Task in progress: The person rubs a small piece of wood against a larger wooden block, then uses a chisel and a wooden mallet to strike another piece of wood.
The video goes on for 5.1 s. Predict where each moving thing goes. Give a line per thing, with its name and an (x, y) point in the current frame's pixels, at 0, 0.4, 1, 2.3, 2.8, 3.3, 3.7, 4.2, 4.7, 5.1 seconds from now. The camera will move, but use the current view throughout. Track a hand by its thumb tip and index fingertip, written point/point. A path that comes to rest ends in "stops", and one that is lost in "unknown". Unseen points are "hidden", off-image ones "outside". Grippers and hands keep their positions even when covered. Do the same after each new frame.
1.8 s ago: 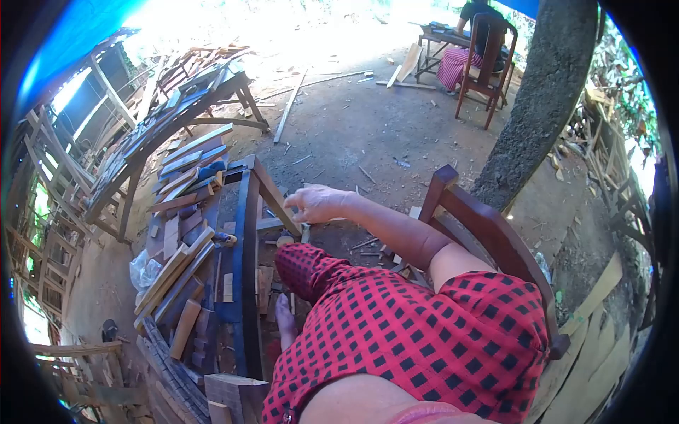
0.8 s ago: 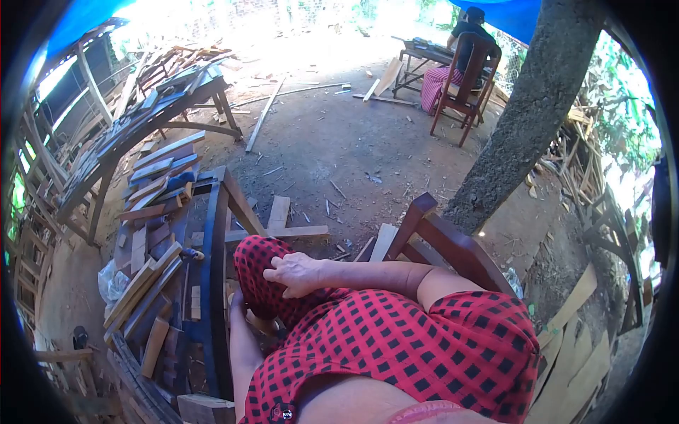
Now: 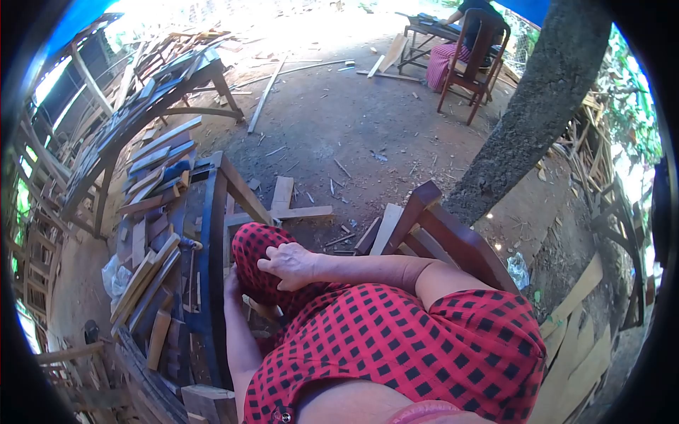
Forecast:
left hand: (234, 263)/(247, 259) (232, 262)/(247, 258) (233, 267)/(244, 262) (252, 293)/(258, 289) (280, 322)/(280, 324) (266, 325)/(268, 328) (266, 323)/(268, 326) (266, 321)/(268, 325) (273, 319)/(273, 319) (248, 332)/(242, 322)
right hand: (283, 286)/(268, 266) (281, 286)/(266, 267) (285, 286)/(270, 267) (290, 290)/(273, 273) (267, 271)/(274, 267) (479, 409)/outside outside (510, 402)/(517, 371) (493, 354)/(447, 367) (308, 257)/(278, 243)

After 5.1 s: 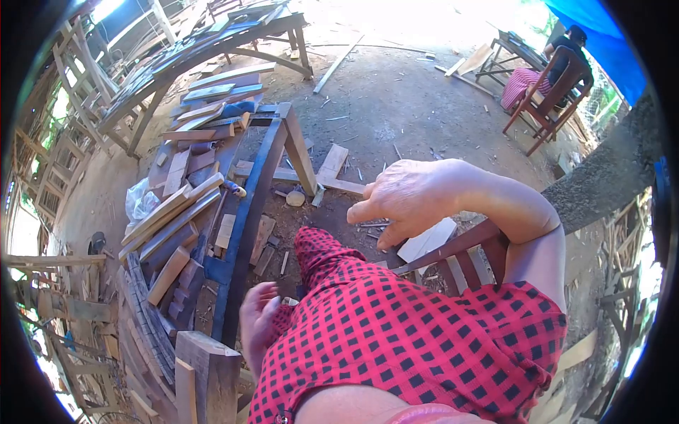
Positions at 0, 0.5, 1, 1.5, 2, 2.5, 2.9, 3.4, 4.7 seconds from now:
thin flat brown plank: (186, 393) (186, 393) (172, 383) (180, 389) (168, 402) outside outside outside outside
left hand: (274, 299)/(270, 286) (151, 373)/(140, 375) (171, 379)/(163, 382) (169, 404)/(166, 410) (169, 416)/outside outside outside outside outside
right hand: (385, 251)/(353, 224) (381, 247)/(356, 225) (376, 252)/(356, 236) (255, 324)/(241, 311) (182, 331)/(154, 332) (194, 388)/(174, 394) (194, 397)/(173, 396) (193, 395)/(175, 400) (191, 410)/(175, 414)

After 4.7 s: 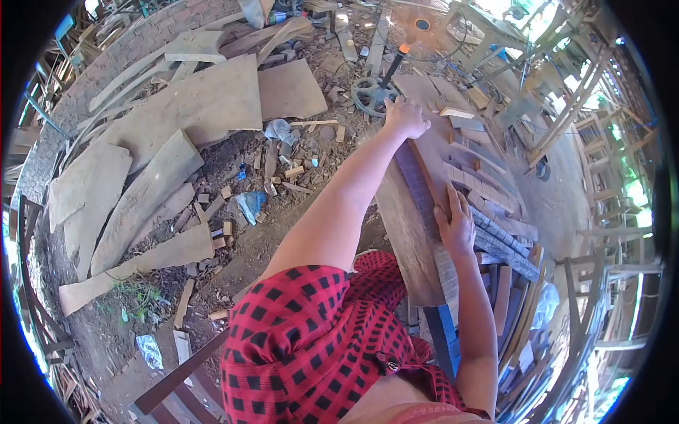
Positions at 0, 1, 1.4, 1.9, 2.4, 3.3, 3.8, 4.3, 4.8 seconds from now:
long pale wooden slat: (527, 313) (527, 313) (527, 313) (527, 313) (528, 308) (532, 318) (538, 335) (522, 321) (518, 326)
thin flat brown plank: (432, 175) (431, 205) (427, 183) (437, 225) (420, 212) (418, 214) (419, 213) (415, 204) (413, 200)
left hand: (427, 122)/(417, 110) (427, 155)/(417, 131) (418, 136)/(411, 111) (428, 160)/(425, 139) (427, 160)/(425, 139) (426, 160)/(425, 140) (427, 160)/(425, 140) (425, 156)/(423, 137) (423, 154)/(421, 136)
right hand: (439, 209)/(452, 186) (435, 254)/(450, 227) (434, 234)/(449, 208) (448, 279)/(465, 265) (520, 348)/(532, 347) (521, 365)/(524, 348) (512, 368)/(533, 359) (498, 368)/(519, 356) (523, 379)/(530, 379)

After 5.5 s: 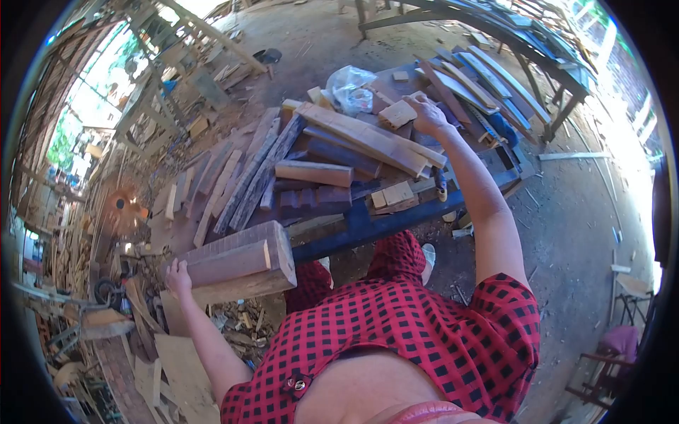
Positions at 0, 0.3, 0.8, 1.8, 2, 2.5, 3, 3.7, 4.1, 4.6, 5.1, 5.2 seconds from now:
short wooden sanding block: (314, 173) (314, 173) (304, 172) (227, 241) (229, 262) (233, 266) (176, 273) (194, 264) (183, 272) (236, 264) (175, 276) (193, 273)
thin flat brown plank: (225, 266) (228, 264) (231, 264) (221, 263) (214, 269) (200, 274) (214, 277) (212, 278) (214, 274) (207, 276) (213, 276) (216, 273)
left hand: (183, 262)/(175, 258) (184, 262)/(175, 258) (179, 263)/(167, 260) (173, 278)/(171, 282) (173, 279)/(171, 281) (170, 291)/(171, 291) stops
right hand: (419, 117)/(406, 98) (398, 119)/(395, 111) (316, 195)/(300, 173) (239, 258)/(217, 237) (238, 274)/(212, 261) (236, 278)/(208, 269) (183, 285)/(167, 271) (200, 279)/(180, 267) (192, 284)/(171, 272) (240, 281)/(212, 270) (184, 288)/(166, 276) (202, 286)/(180, 276)

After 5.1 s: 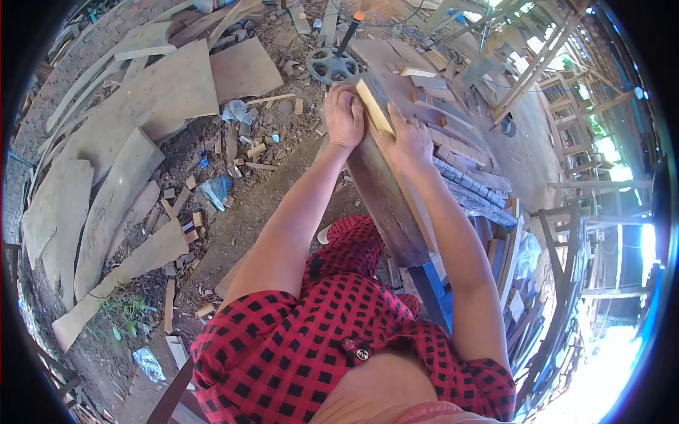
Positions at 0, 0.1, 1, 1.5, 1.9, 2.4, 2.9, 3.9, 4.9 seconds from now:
short wooden sanding block: (379, 107) (395, 141) (390, 104) (438, 227) (380, 93) (432, 219) (393, 117) (391, 114) (395, 126)
right hand: (385, 135)/(394, 105) (403, 171)/(412, 139) (393, 129)/(403, 102) (436, 254)/(451, 224) (385, 118)/(394, 91) (432, 245)/(444, 214) (399, 144)/(407, 113) (394, 136)/(400, 102) (400, 151)/(408, 121)

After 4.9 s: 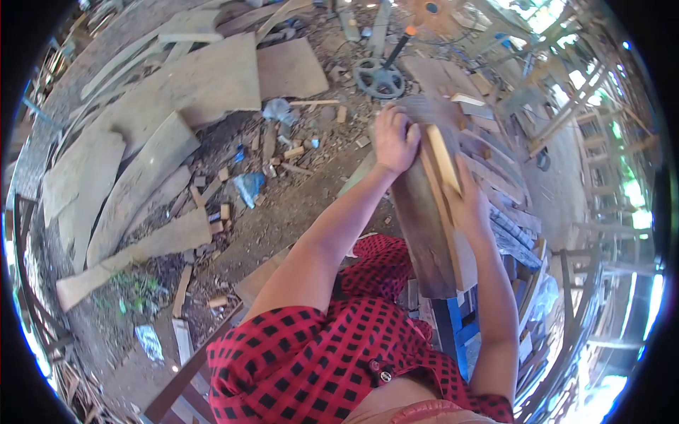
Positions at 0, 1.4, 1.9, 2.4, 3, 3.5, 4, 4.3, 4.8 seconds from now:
short wooden sanding block: (447, 159) (445, 134) (476, 267) (447, 123) (468, 268) (432, 113) (472, 266) (472, 242) (446, 136)
thin flat brown plank: (443, 207) hidden (418, 197) (427, 199) (440, 202) (442, 201) (442, 198) (441, 190) (442, 202)
left hand: (415, 128)/(408, 123) (423, 130)/(414, 121) (414, 123)/(404, 110) (419, 126)/(408, 122) stops
right hand: (448, 186)/(460, 156) (438, 154)/(450, 138) (462, 290)/(483, 262) (434, 142)/(447, 121) (463, 294)/(483, 264) (434, 138)/(447, 111) (468, 292)/(488, 263) (469, 265)/(488, 235) (447, 165)/(460, 137)

